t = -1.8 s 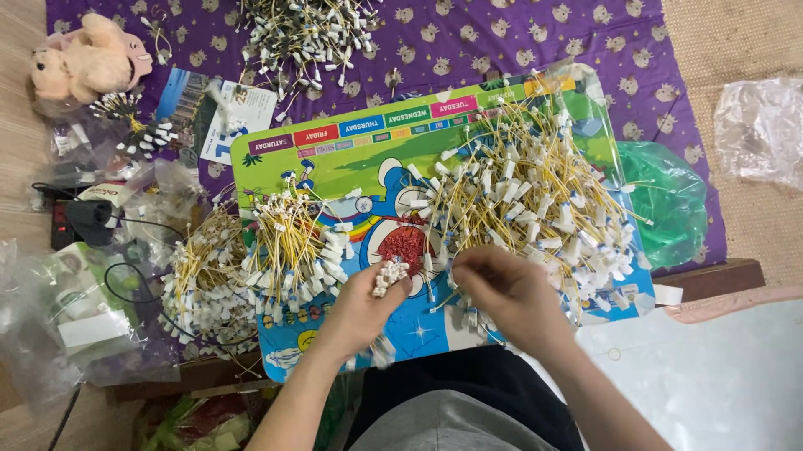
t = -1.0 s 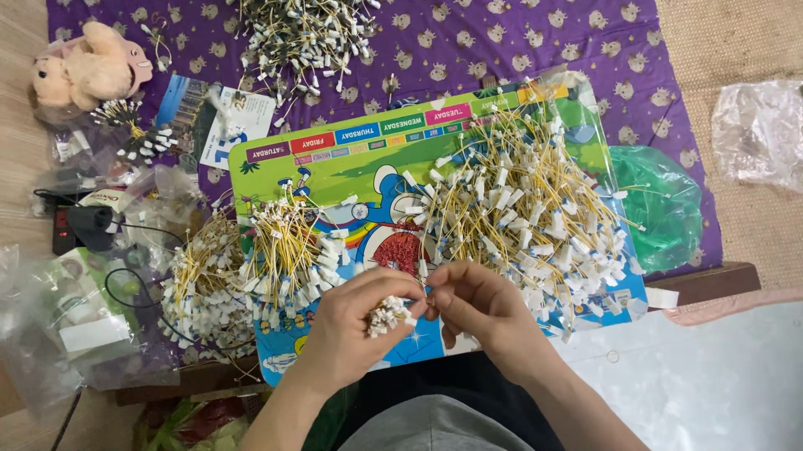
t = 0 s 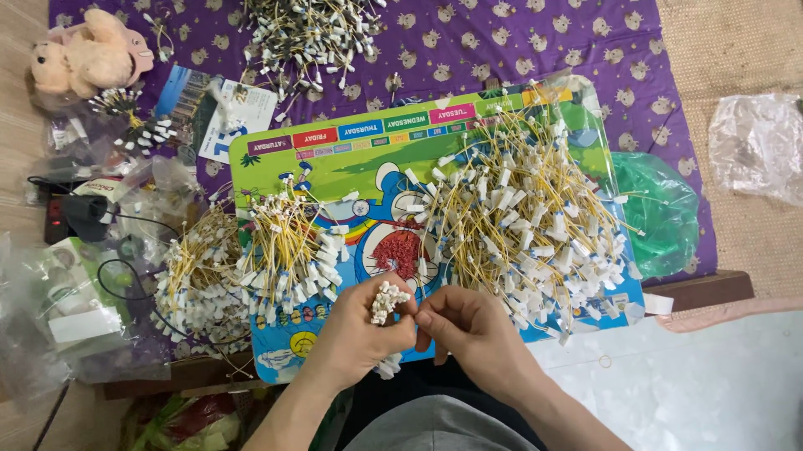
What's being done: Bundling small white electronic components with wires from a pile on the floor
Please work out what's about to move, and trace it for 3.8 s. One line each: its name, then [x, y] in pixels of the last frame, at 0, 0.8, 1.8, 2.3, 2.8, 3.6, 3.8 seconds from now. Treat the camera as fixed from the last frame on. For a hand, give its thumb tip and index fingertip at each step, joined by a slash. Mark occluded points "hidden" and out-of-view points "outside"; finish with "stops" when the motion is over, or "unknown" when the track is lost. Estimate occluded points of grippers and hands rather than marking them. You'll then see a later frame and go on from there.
bundle of yellow wires with white connectors: [388, 302] [401, 279] [395, 305] [364, 320] [364, 321] [387, 341] [384, 341]
single yellow wire with white connectors: hidden [482, 234] [431, 294] [410, 304] [409, 311] [415, 309] [417, 307]
left hand: [414, 317]/[412, 317] [401, 282]/[399, 278] [427, 302]/[428, 298] [403, 319]/[407, 306] [400, 316]/[404, 302] [372, 337]/[412, 310] [386, 328]/[416, 308]
right hand: [416, 315]/[420, 331] [489, 229]/[482, 231] [435, 294]/[430, 304] [421, 306]/[412, 308] [412, 307]/[408, 317] [420, 304]/[412, 326] [421, 304]/[408, 325]

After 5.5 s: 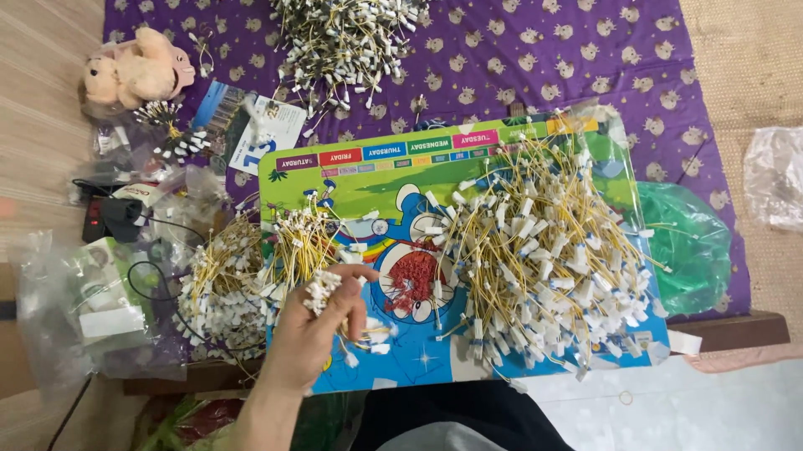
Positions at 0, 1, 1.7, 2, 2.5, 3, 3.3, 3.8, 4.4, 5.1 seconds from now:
bundle of yellow wires with white connectors: [322, 292] [418, 230] [419, 230] [428, 234] [427, 260] [410, 314] [410, 313] [392, 332] [384, 352] [255, 254]
single yellow wire with white connectors: hidden [506, 176] [562, 230] [561, 275] [453, 274] [441, 291] [441, 293] [434, 322] [430, 334] hidden
left hand: [352, 283]/[378, 281] [411, 240]/[412, 237] [405, 242]/[406, 240] [412, 256]/[414, 249] [452, 275]/[442, 270] [415, 314]/[441, 285] [412, 319]/[442, 288] [413, 345]/[433, 312] [404, 360]/[427, 336] [297, 251]/[309, 292]
right hand: [584, 415]/[587, 414] [518, 178]/[509, 179] [585, 213]/[576, 209] [581, 263]/[571, 254] [450, 279]/[439, 278] [441, 293]/[444, 297] [446, 298]/[438, 308] [443, 320]/[438, 323] [434, 334]/[430, 350] [477, 219]/[478, 219]

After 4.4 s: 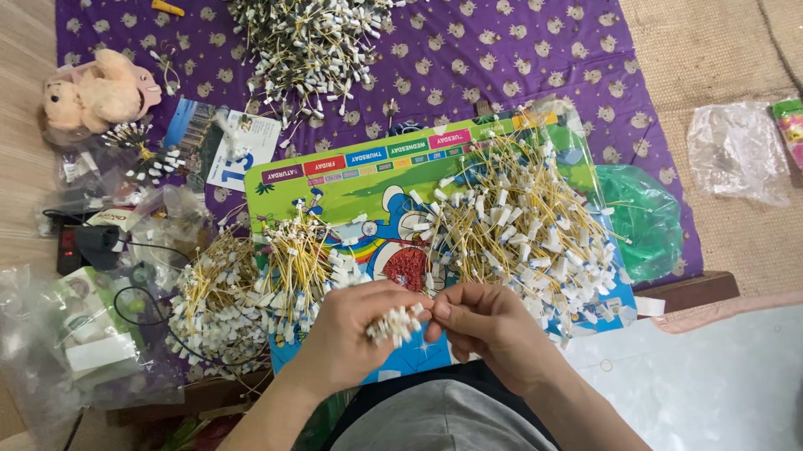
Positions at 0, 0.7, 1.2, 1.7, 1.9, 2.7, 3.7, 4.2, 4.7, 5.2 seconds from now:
bundle of yellow wires with white connectors: [395, 326] [271, 252] [416, 228] [413, 255] [415, 226] [408, 211] [396, 292] [403, 321] [395, 281] [349, 198]
single yellow wire with white connectors: hidden hidden [477, 210] [487, 258] [493, 267] [466, 284] [436, 289] [436, 301] [421, 303] hidden
left hand: [413, 330]/[432, 307] [309, 246]/[321, 282] [396, 241]/[400, 242] [396, 261]/[401, 260] [393, 243]/[398, 243] [390, 212]/[397, 210] [425, 293]/[436, 286] [397, 327]/[433, 297] [415, 308]/[420, 300] [361, 205]/[356, 226]
right hand: [436, 307]/[433, 321] [460, 208]/[461, 208] [480, 214]/[474, 212] [497, 257]/[489, 253] [501, 268]/[495, 265] [478, 276]/[471, 277] [439, 293]/[437, 266] [438, 300]/[426, 314] [421, 307]/[420, 326] [525, 192]/[521, 186]

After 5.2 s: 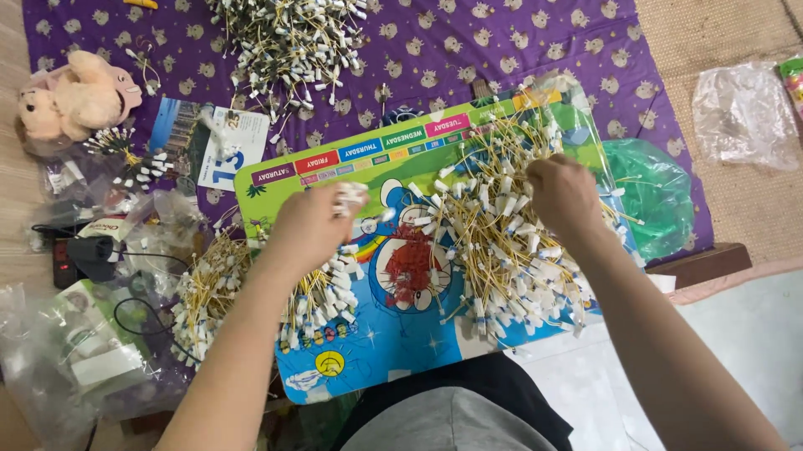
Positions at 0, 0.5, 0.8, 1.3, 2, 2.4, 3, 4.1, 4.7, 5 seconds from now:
bundle of yellow wires with white connectors: [348, 199] [405, 218] [406, 208] [403, 290] [412, 321] [397, 289] [316, 182] [409, 204] [422, 255] [392, 253]
single yellow wire with white connectors: hidden [628, 203] [541, 239] [445, 284] [442, 297] [441, 293] hidden hidden hidden hidden
single yellow wire with white connectors: hidden hidden hidden hidden hidden hidden hidden [474, 207] [445, 241] [439, 244]
left hand: [361, 206]/[357, 227] [382, 225]/[383, 224] [383, 231]/[398, 221] [439, 284]/[446, 273] [398, 321]/[438, 291] [429, 306]/[436, 295] [350, 174]/[361, 182] [398, 217]/[398, 207] [444, 260]/[442, 235] [436, 253]/[433, 245]
right hand: [533, 176]/[529, 170] [647, 194]/[646, 187] [551, 235]/[547, 228] [447, 286]/[441, 289] [444, 296]/[439, 305] [442, 294]/[439, 311] [533, 177]/[528, 165] [482, 206]/[474, 201] [455, 238]/[442, 243] [445, 244]/[434, 245]

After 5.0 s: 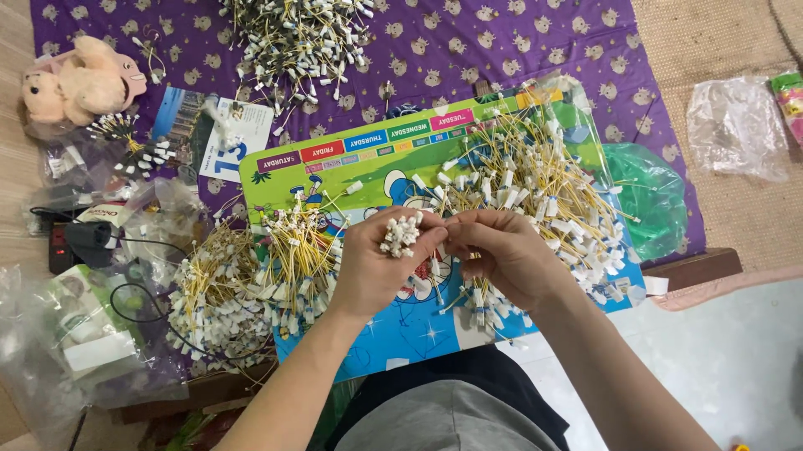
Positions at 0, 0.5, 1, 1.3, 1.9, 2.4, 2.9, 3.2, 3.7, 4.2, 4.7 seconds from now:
bundle of yellow wires with white connectors: [401, 234] [414, 247] [416, 259] [425, 258] [425, 263] [384, 247] [370, 232] [300, 176] [411, 212] [408, 215] [392, 177]
single yellow wire with white connectors: [447, 228] [445, 247] [443, 244] [447, 241] [450, 250] [437, 248] hidden hidden hidden hidden hidden
single yellow wire with white connectors: hidden hidden hidden hidden hidden hidden hidden hidden [567, 193] [581, 178] [531, 241]
left hand: [444, 235]/[442, 227] [430, 252]/[437, 240] [415, 265]/[435, 236] [412, 262]/[443, 235] [415, 269]/[442, 245] [426, 262]/[431, 253] [403, 239]/[402, 237] [338, 176]/[344, 180] [389, 220]/[395, 219] [373, 214]/[387, 221] [408, 198]/[400, 189]
right hand: [452, 229]/[440, 231] [448, 252]/[450, 219] [447, 247]/[440, 252] [445, 247]/[441, 253] [443, 254]/[438, 264] [438, 251]/[430, 262] [478, 221]/[469, 216] [541, 190]/[537, 187] [561, 193]/[557, 183] [584, 190]/[582, 178] [530, 249]/[534, 230]

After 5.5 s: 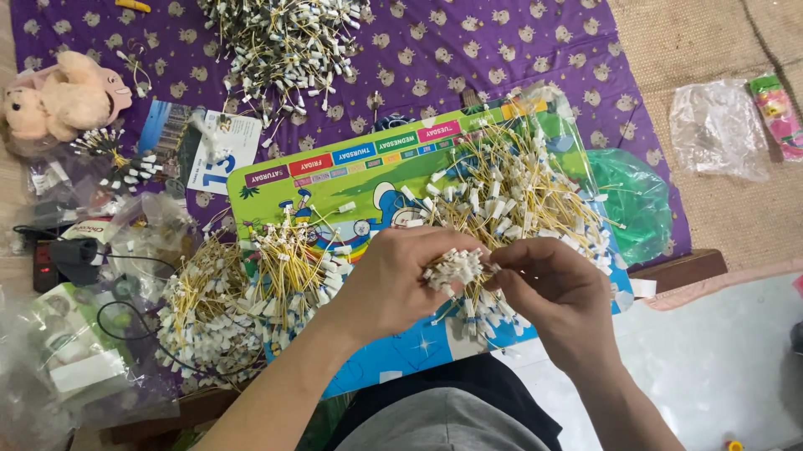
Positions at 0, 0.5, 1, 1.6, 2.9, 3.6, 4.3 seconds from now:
bundle of yellow wires with white connectors: [453, 269] [435, 292] [426, 310] [404, 277] [400, 211] [411, 197] [399, 248]
single yellow wire with white connectors: [488, 266] [468, 288] [463, 299] [449, 306] hidden hidden hidden
single yellow wire with white connectors: hidden hidden hidden hidden [522, 179] [439, 224] [442, 244]
left hand: [468, 282]/[482, 248] [445, 310]/[457, 266] [426, 317]/[458, 291] [445, 312]/[451, 299] [386, 221]/[385, 216] [418, 220]/[403, 213] [438, 254]/[442, 244]
right hand: [500, 276]/[502, 260] [471, 291]/[465, 292] [469, 303]/[462, 307] [460, 310]/[456, 312] [526, 184]/[523, 179] [452, 234]/[447, 228] [451, 244]/[443, 254]

